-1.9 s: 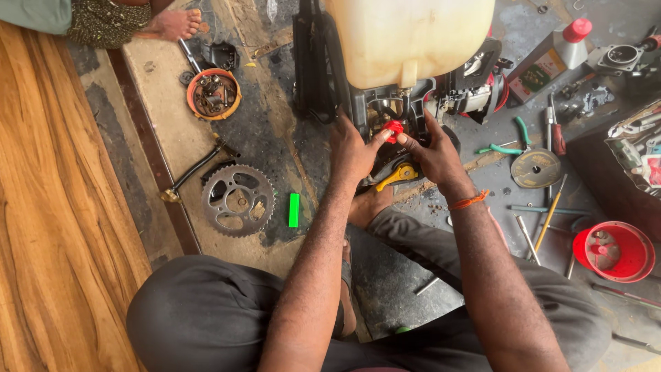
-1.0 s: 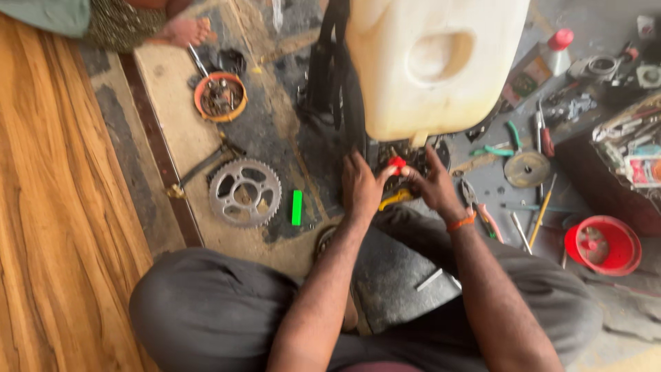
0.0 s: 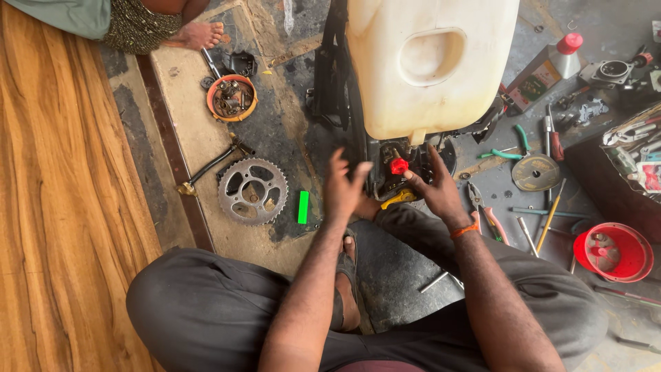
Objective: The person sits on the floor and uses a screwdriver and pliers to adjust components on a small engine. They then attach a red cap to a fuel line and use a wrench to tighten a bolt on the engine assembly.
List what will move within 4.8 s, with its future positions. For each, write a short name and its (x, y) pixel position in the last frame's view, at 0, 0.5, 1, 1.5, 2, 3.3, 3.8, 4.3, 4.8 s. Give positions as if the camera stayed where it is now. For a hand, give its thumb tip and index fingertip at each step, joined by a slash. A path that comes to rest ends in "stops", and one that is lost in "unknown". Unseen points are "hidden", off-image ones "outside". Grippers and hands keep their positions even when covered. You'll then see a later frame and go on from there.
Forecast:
backpack sprayer with cream tank and red engine: (421, 85) (425, 84) (425, 84) (425, 84) (425, 84) (425, 73) (424, 67) (416, 70) (419, 67)
small metal bolt: hidden (321, 223) (358, 200) (413, 188) (415, 176) hidden hidden hidden hidden
left hand: (365, 171)/(338, 154) (320, 227)/(316, 223) (362, 201)/(360, 202) (409, 185)/(412, 187) (415, 176)/(418, 179) (391, 162)/(395, 169) (389, 161)/(393, 170) stops
right hand: (405, 177)/(431, 147) (447, 227)/(461, 196) (418, 223)/(422, 207) (413, 193)/(417, 186) (413, 179)/(418, 174) (411, 168)/(416, 165) stops

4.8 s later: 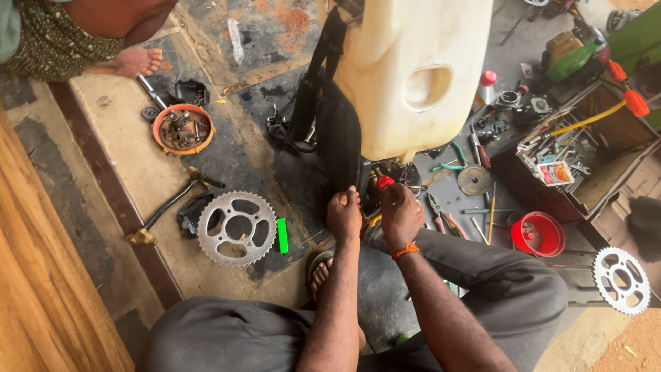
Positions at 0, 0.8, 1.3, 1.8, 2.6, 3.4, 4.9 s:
metal T-handle socket wrench: (479, 230) (479, 230) (479, 230) (500, 242) (562, 278) (454, 247) (455, 252)
left hand: (352, 188)/(356, 196) (350, 188)/(353, 194) (335, 187)/(338, 193) (334, 186)/(333, 198) (535, 228)/(520, 207) (419, 205)/(433, 210) (436, 220)/(450, 233)
right hand: (386, 190)/(390, 189) (388, 184)/(385, 189) (431, 201)/(428, 206) (473, 238)/(473, 237) (540, 206)/(531, 202) (500, 302)/(487, 272) (506, 315)/(497, 294)

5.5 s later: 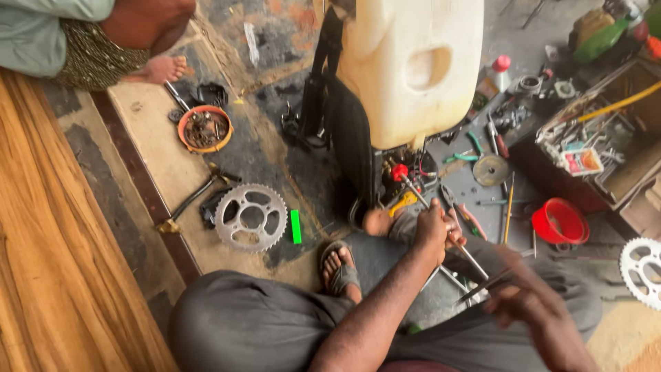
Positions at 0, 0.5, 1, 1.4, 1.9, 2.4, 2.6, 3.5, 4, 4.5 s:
metal T-handle socket wrench: (454, 238) (455, 239) (454, 235) (449, 235) (451, 241) (448, 237) (450, 239) (435, 238) (433, 240) (567, 215)
left hand: (432, 205)/(443, 221) (431, 198)/(440, 214) (427, 192)/(438, 206) (426, 198)/(437, 212) (427, 197)/(438, 209) (422, 195)/(432, 208) (423, 194)/(433, 208) (412, 195)/(424, 208) (409, 196)/(422, 209) (380, 141)/(361, 142)
right hand: (502, 303)/(493, 278) (484, 313)/(470, 290) (471, 311)/(457, 284) (468, 293)/(481, 263) (503, 278)/(511, 265) (511, 271)/(508, 263) (479, 282)/(494, 252) (442, 265)/(447, 263) (439, 266)/(440, 265) (599, 267)/(587, 267)

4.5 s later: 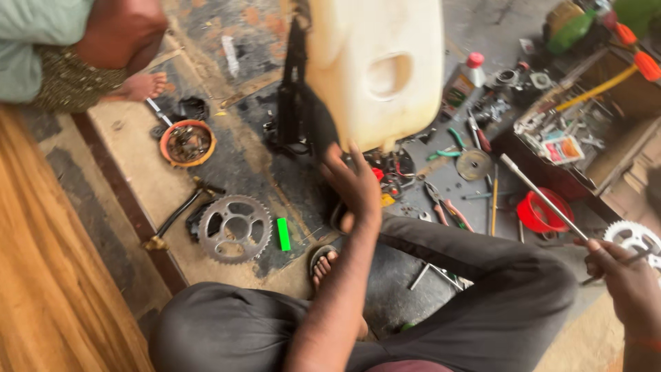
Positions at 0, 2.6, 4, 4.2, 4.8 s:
backpack sprayer with cream tank and red engine: (367, 93) (392, 111) (376, 107) stops
left hand: (357, 145)/(339, 147) (364, 37)/outside (335, 194)/(317, 185) (330, 198)/(319, 186) (337, 194)/(318, 184)
right hand: (585, 258)/(574, 259) (333, 207)/(334, 187) (350, 189)/(334, 184) (345, 191)/(330, 192) (345, 188)/(333, 193)

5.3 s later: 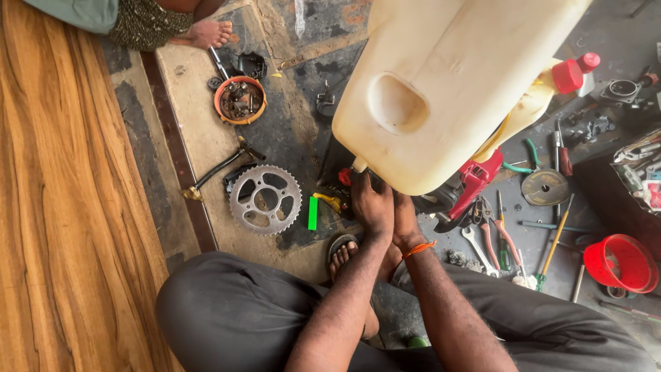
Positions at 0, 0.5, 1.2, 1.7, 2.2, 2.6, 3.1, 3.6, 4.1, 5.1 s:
backpack sprayer with cream tank and red engine: (439, 107) (429, 110) (433, 102) (343, 91) (323, 100) (325, 98) (328, 108) stops
left hand: (388, 176)/(368, 166) (386, 171)/(372, 162) (383, 165)/(373, 160) (368, 168)/(360, 162) (378, 177)/(374, 174) (366, 178)/(353, 170) (357, 163)/(351, 164) (355, 159)/(348, 161) (356, 161)/(348, 161) (352, 170)/(344, 164)
right hand: (398, 182)/(380, 177) (393, 184)/(375, 180) (421, 145)/(515, 69) (323, 123)/(314, 37) (278, 145)/(230, 98) (434, 148)/(440, 134) (387, 186)/(380, 185) (371, 176)/(370, 176) (380, 182)/(376, 184) (365, 183)/(361, 175)

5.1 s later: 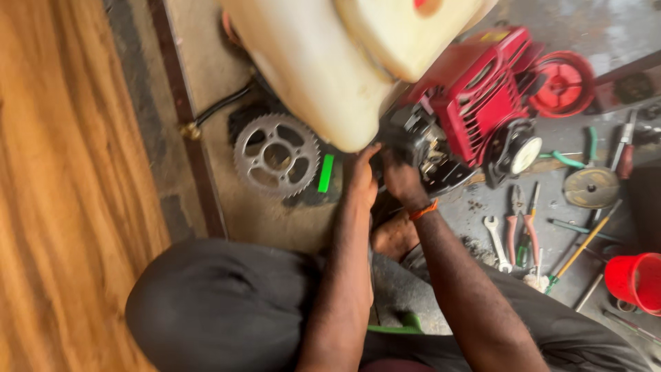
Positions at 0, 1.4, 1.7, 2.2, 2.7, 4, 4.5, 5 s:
backpack sprayer with cream tank and red engine: (372, 64) (378, 69) (374, 65) (366, 56) (371, 43) (380, 64) stops
screwdriver with green handle and yellow shaft: (528, 229) (528, 229) (528, 229) (528, 229) (514, 229) (444, 201) (438, 194) (437, 192)
left hand: (377, 148)/(369, 136) (355, 130)/(376, 121) (354, 135)/(375, 126) (373, 140)/(385, 133) (381, 139)/(393, 139) (384, 141)/(398, 135) stops
right hand: (386, 162)/(383, 151) (375, 155)/(377, 144) (374, 162)/(379, 147) (536, 271)/(546, 262) (510, 255)/(520, 252) (445, 219)/(458, 204) (438, 208)/(450, 195) (436, 207)/(451, 195)

